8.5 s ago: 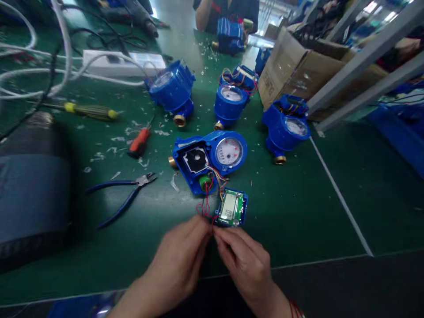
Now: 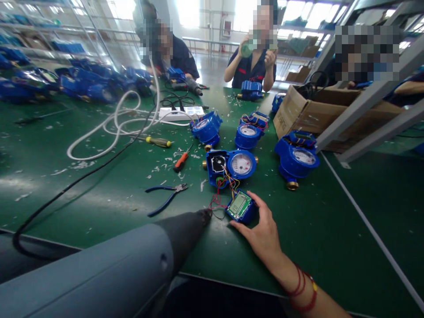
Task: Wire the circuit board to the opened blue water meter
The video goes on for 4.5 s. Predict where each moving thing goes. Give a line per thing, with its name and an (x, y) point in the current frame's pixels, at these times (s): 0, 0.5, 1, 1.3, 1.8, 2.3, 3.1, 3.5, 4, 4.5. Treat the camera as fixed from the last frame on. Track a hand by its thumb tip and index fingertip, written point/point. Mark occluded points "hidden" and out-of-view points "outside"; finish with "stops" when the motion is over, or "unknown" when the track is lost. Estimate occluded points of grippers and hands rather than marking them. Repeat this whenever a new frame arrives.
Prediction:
right hand: (236, 221)/(252, 195) (236, 221)/(252, 196) (238, 221)/(250, 194) (243, 215)/(254, 190) (233, 222)/(231, 214) (237, 219)/(233, 217) (241, 211)/(239, 212) (234, 212)/(224, 207) (224, 211)/(221, 206) (227, 208)/(225, 210)

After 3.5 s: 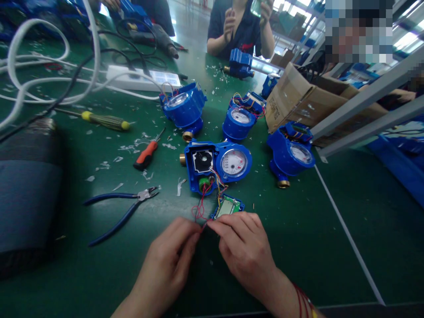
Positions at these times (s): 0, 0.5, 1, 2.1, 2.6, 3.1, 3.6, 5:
left hand: (198, 236)/(203, 239) (192, 226)/(196, 235) (197, 234)/(202, 224) (206, 224)/(204, 226) (191, 230)/(191, 226) (206, 225)/(206, 230) (205, 224)/(204, 223) (205, 221)/(206, 220)
right hand: (221, 231)/(209, 223) (207, 225)/(203, 219) (212, 222)/(208, 225) (213, 222)/(210, 227) (220, 218)/(217, 222) unknown

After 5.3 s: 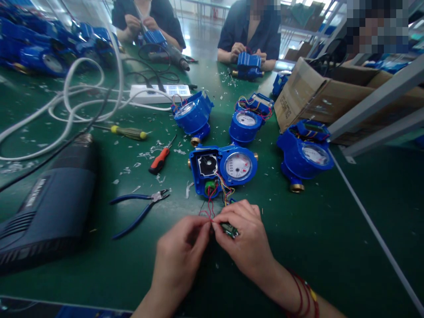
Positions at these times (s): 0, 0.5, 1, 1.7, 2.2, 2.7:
left hand: (209, 227)/(210, 226) (213, 223)/(211, 227) (213, 223)/(211, 231) (217, 227)/(219, 223) (214, 227)/(213, 229) (212, 239)/(218, 236)
right hand: (216, 223)/(215, 226) (216, 223)/(214, 228) (217, 223)/(216, 229) (223, 215)/(222, 219) (225, 220)/(225, 219) (222, 232)/(217, 233)

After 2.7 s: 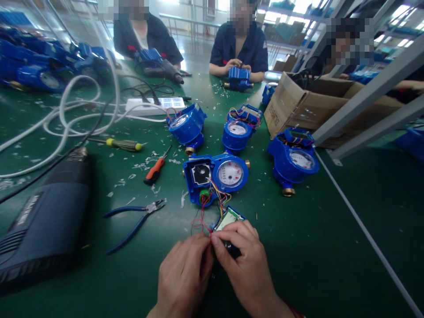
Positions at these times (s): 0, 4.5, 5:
LCD circuit board in blue cover: (229, 226) (240, 235) (236, 231)
right hand: (216, 240)/(211, 241) (235, 252)/(246, 212) (233, 253)/(244, 210)

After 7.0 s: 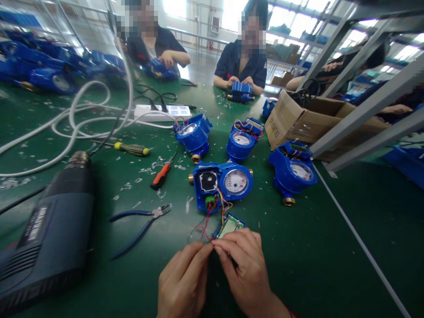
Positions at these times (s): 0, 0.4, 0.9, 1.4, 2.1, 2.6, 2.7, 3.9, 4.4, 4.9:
left hand: (202, 260)/(212, 248) (202, 259)/(212, 249) (205, 256)/(214, 251) (200, 249)/(204, 246) (200, 251)/(203, 242) (203, 249)/(205, 241) (202, 248)/(203, 242) (176, 243)/(171, 260) (199, 241)/(205, 237) (201, 246)/(207, 243)
right hand: (220, 245)/(213, 246) (220, 243)/(214, 244) (219, 242)/(215, 247) (214, 238)/(210, 232) (209, 236)/(208, 240) (211, 240)/(209, 246) (210, 240)/(208, 247) (216, 234)/(213, 239) (212, 240)/(209, 242) (210, 240)/(208, 246)

